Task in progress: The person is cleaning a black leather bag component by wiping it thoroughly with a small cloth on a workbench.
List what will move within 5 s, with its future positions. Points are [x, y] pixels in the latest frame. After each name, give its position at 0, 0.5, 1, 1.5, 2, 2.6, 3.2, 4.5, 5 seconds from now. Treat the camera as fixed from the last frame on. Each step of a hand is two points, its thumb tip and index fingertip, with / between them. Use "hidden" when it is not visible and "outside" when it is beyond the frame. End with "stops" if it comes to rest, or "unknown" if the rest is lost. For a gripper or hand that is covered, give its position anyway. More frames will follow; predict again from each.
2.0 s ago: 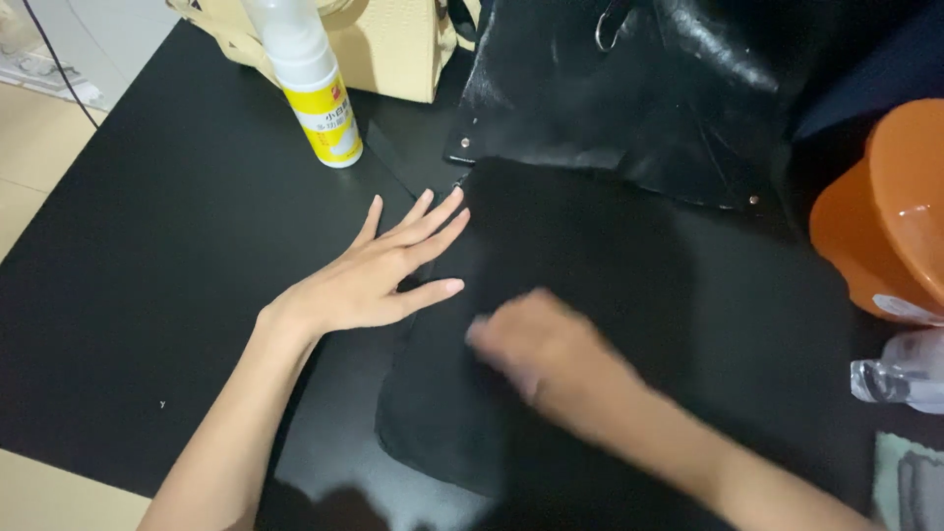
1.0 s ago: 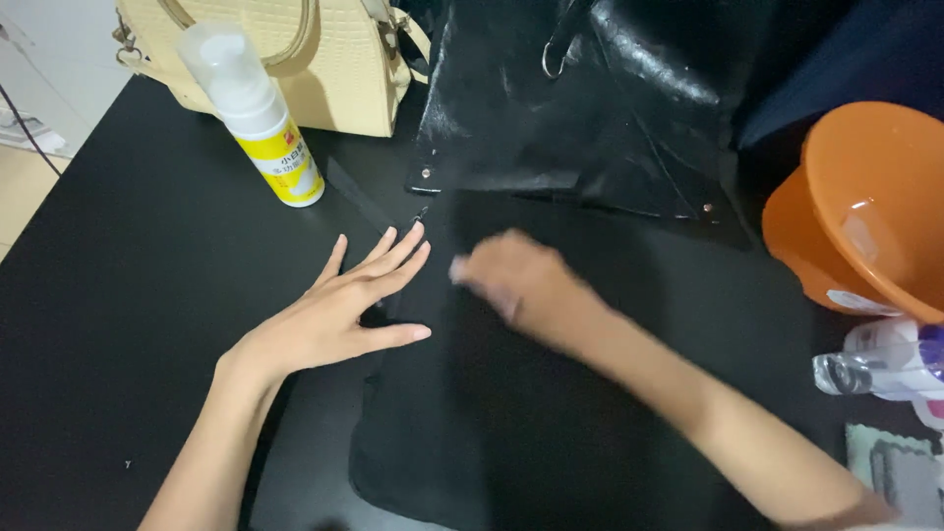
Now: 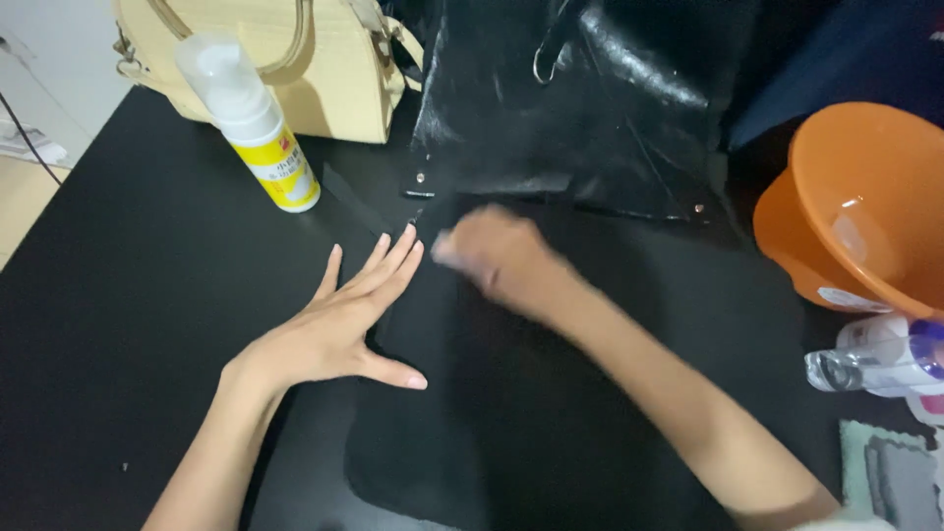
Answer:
small pale purple cloth: [463, 260] [488, 375] [492, 269] [488, 214] [499, 244] [478, 295] [476, 324] [530, 314] [506, 288]
left hand: [422, 387]/[423, 246] [424, 386]/[420, 245] [434, 370]/[420, 243] stops
right hand: [454, 254]/[461, 262] [474, 370]/[450, 359] [493, 261]/[475, 260] [479, 203]/[477, 205] [510, 240]/[498, 241] [482, 288]/[468, 292] [461, 316]/[446, 314] [519, 308]/[506, 297] [501, 274]/[492, 272]

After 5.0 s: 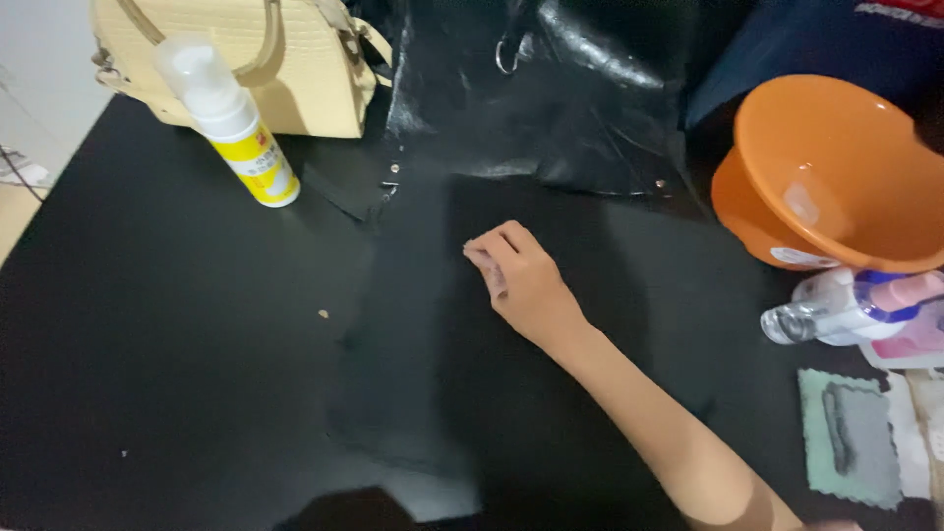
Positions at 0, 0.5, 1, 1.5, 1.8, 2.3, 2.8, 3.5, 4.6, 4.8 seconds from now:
small pale purple cloth: [487, 270] [488, 262] [469, 298] [478, 256] [471, 239] [480, 237] [465, 270] [482, 199] [482, 303] [501, 199]
flat matte black zip pouch: [540, 345] [552, 347] [559, 337] [553, 320] [543, 296] stops
right hand: [482, 257]/[473, 255] [481, 254]/[476, 251] [461, 294]/[455, 296] [473, 246]/[458, 236] [455, 228]/[446, 223] [469, 225]/[458, 219] [453, 262]/[451, 265] [466, 198]/[464, 199] [458, 286]/[450, 285] [476, 192]/[490, 201]

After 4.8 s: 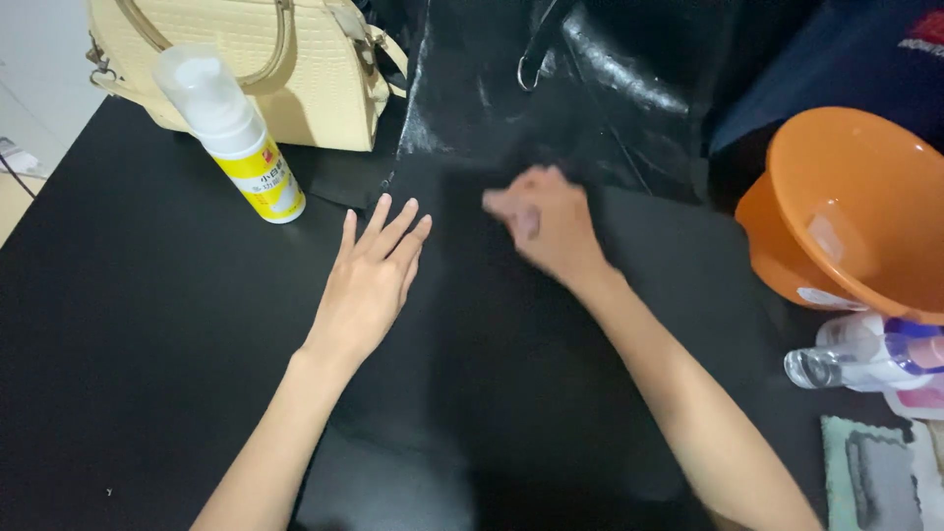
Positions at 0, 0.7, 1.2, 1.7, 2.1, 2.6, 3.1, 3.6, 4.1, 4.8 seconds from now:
small pale purple cloth: [515, 217] [441, 181] [508, 183] [491, 286] [506, 180] [477, 229] [493, 290] [506, 257] [496, 350] [468, 442]
left hand: [416, 245]/[424, 221] [432, 246]/[428, 222] [432, 245]/[422, 222] [432, 247]/[424, 221] [431, 246]/[423, 219] [431, 249]/[423, 220] [436, 251]/[428, 218] [447, 260]/[449, 227] [445, 263]/[450, 228] [438, 270]/[446, 226]
right hand: [489, 209]/[503, 218] [443, 169]/[437, 173] [502, 171]/[497, 175] [488, 266]/[462, 265] [501, 177]/[498, 176] [461, 215]/[462, 222] [476, 274]/[463, 273] [493, 256]/[479, 259] [482, 346]/[467, 352] [461, 425]/[444, 427]

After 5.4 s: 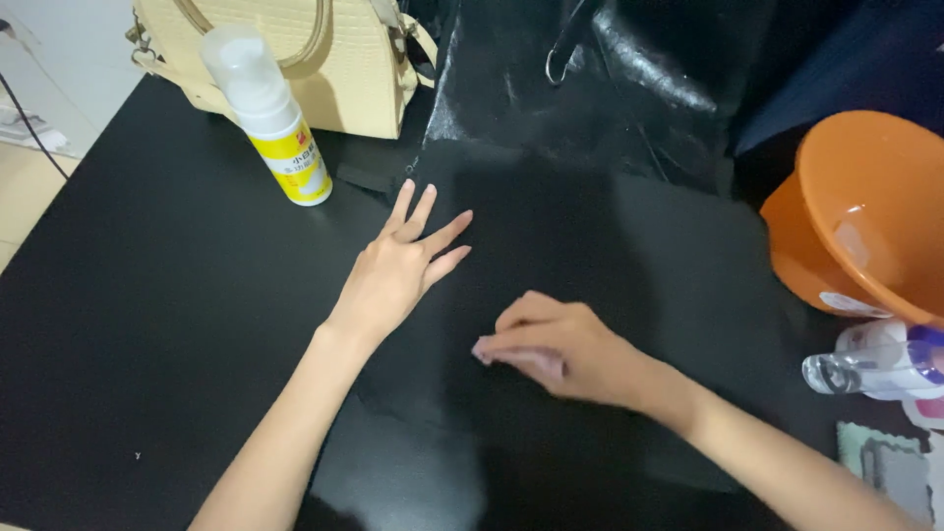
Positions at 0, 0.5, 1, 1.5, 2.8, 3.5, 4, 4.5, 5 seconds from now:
small pale purple cloth: [524, 358] [535, 427] [528, 373] [544, 187] [536, 325] [551, 429] [560, 410] [569, 245] [532, 265]
right hand: [495, 387]/[479, 384] [518, 423]/[499, 421] [507, 359]/[489, 353] [524, 172]/[514, 175] [516, 318]/[498, 315] [538, 418]/[512, 404] [538, 406]/[518, 400] [554, 251]/[543, 244] [523, 255]/[511, 250]

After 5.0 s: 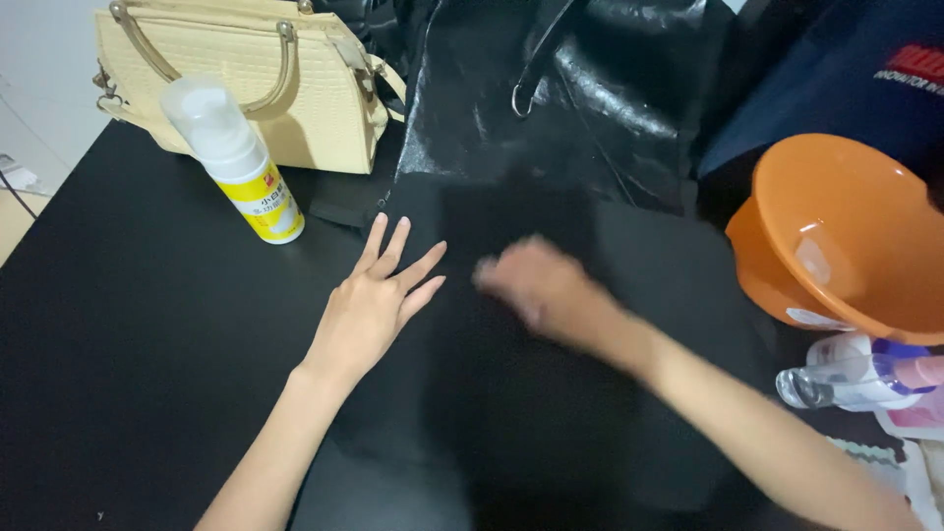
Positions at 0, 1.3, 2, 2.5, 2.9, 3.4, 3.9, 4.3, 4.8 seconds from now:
small pale purple cloth: [509, 294] [512, 305] [517, 210] [546, 297] [546, 375] [531, 490] [516, 436] [506, 401] [524, 213]
left hand: [443, 284]/[447, 252] [442, 281]/[443, 250] [443, 290]/[465, 270] [465, 292]/[466, 263] stops
right hand: [499, 284]/[488, 279] [494, 301]/[481, 297] [507, 203]/[508, 210] [534, 283]/[528, 303] [546, 368]/[525, 382] [539, 476]/[503, 476] outside/[499, 526] [493, 391]/[479, 375] [515, 204]/[501, 205]

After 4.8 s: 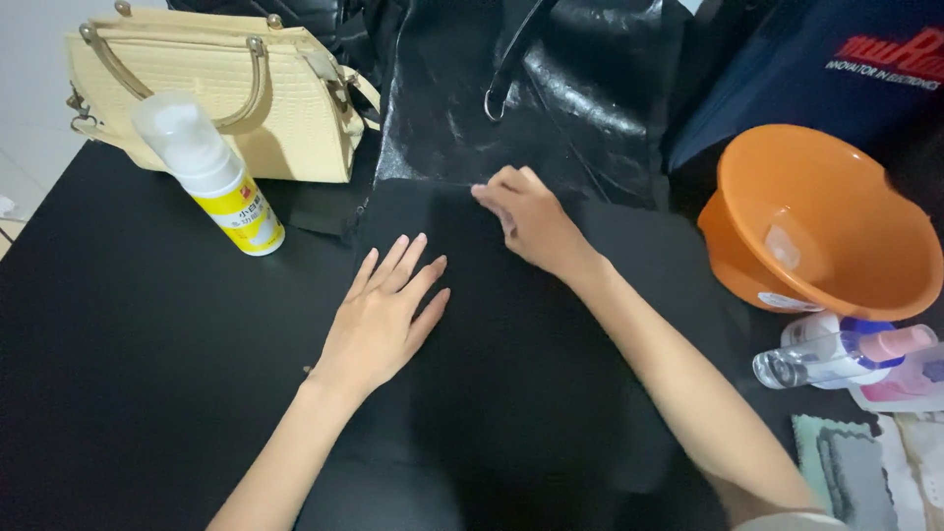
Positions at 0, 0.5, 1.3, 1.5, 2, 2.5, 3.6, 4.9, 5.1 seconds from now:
small pale purple cloth: [500, 215] [496, 497] [531, 275] [481, 445] [491, 374] [499, 319] [521, 264] [520, 208] [510, 255]
right hand: [491, 206]/[478, 208] [500, 436]/[453, 443] [513, 279]/[493, 261] [477, 430]/[441, 433] [449, 465]/[426, 459] [483, 309]/[474, 310] [511, 256]/[505, 257] [519, 200]/[515, 206] [505, 252]/[502, 261]

